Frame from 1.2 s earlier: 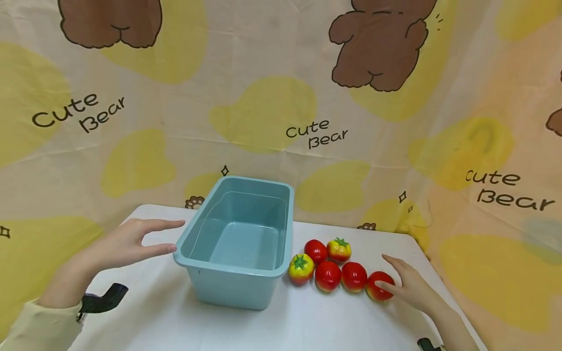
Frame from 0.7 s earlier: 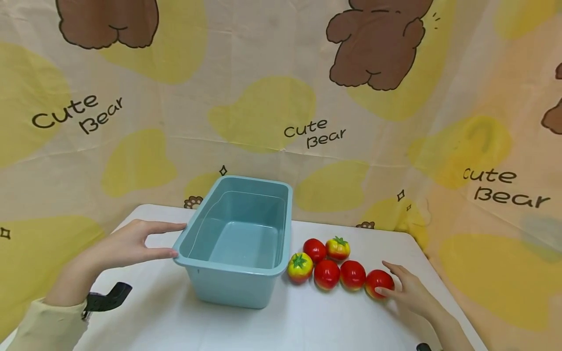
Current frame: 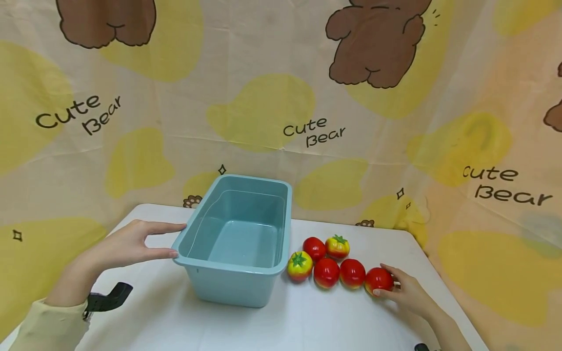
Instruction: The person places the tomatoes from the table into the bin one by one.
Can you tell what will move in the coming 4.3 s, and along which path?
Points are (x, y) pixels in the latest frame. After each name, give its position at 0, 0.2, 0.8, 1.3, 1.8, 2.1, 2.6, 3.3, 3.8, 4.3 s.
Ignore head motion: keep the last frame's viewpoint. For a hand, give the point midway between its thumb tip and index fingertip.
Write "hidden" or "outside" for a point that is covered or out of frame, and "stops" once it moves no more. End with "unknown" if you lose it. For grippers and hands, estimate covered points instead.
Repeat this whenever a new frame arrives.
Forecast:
red and yellow tomato: (378, 283) (379, 283) (379, 283) (380, 283) (382, 274) (380, 265) (369, 253) (361, 241) (351, 233) (341, 227)
right hand: (374, 279) (374, 279) (374, 280) (375, 279) (377, 270) (376, 262) (365, 250) (356, 239) (347, 231) (336, 225)

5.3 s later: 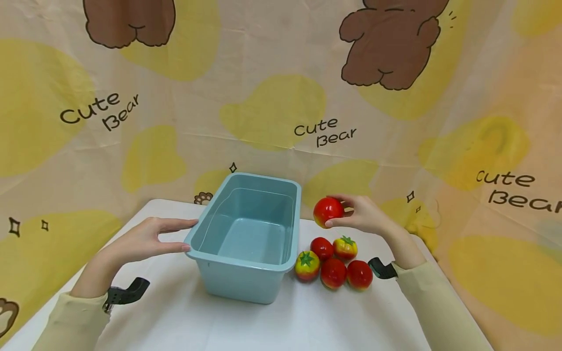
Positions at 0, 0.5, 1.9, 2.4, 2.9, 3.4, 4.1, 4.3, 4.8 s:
red and yellow tomato: (328, 213) (316, 206) (283, 191) (272, 190) (261, 188) (271, 259) stops
right hand: (324, 212) (312, 206) (277, 190) (266, 187) (258, 186) (261, 186) (280, 190) (287, 192) (300, 203)

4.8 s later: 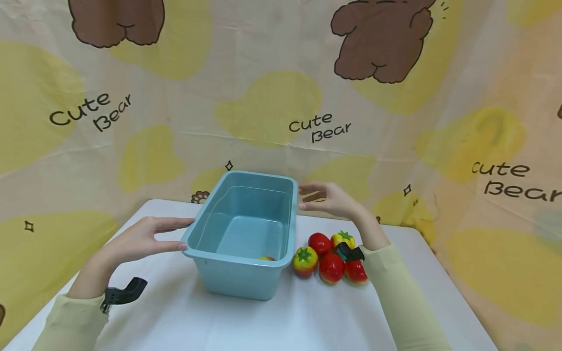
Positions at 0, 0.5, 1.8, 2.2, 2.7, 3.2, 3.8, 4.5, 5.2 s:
red and yellow tomato: (356, 271) (356, 271) (356, 271) (356, 271) (356, 271) (356, 271) (356, 269) (356, 269) (360, 257)
right hand: (296, 199) (311, 209) (354, 237) (358, 246) (362, 254) (360, 259) (355, 262) (353, 262) (358, 251)

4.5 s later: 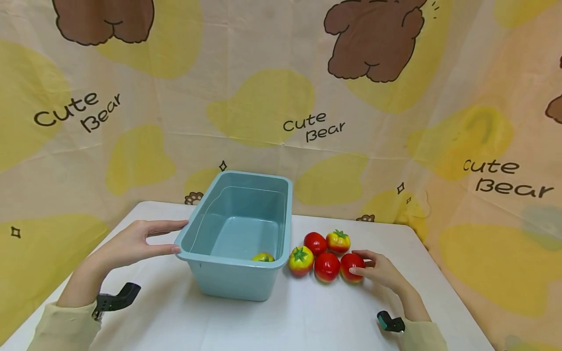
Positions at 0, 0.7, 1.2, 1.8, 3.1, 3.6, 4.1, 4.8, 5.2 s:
red and yellow tomato: (352, 268) (357, 257) (354, 246) (348, 233) (325, 209) (315, 203) (302, 197) (284, 190) (273, 186)
right hand: (349, 261) (354, 250) (350, 241) (344, 228) (322, 205) (311, 199) (298, 193) (279, 184) (267, 180)

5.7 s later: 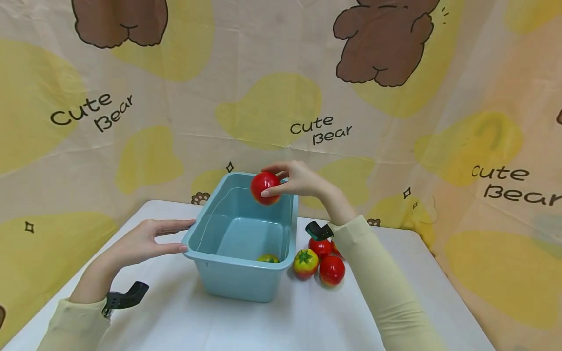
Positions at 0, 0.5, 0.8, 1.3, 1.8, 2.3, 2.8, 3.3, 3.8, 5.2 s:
red and yellow tomato: (266, 188) (259, 206) (240, 237) stops
right hand: (261, 182) (255, 185) (261, 185) (278, 193) (291, 203) (305, 213) (315, 223) (324, 236) (332, 248) (329, 265)

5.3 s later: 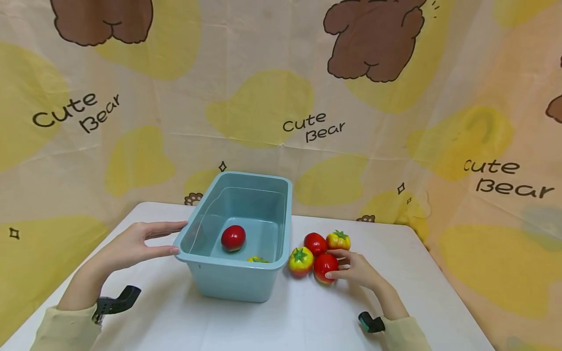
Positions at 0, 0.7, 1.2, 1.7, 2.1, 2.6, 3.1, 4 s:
red and yellow tomato: (326, 269) (325, 268) (328, 267) (332, 263) (333, 259) (334, 253) (331, 244) (324, 231)
right hand: (324, 264) (323, 265) (325, 264) (329, 260) (331, 257) (331, 251) (328, 242) (320, 228)

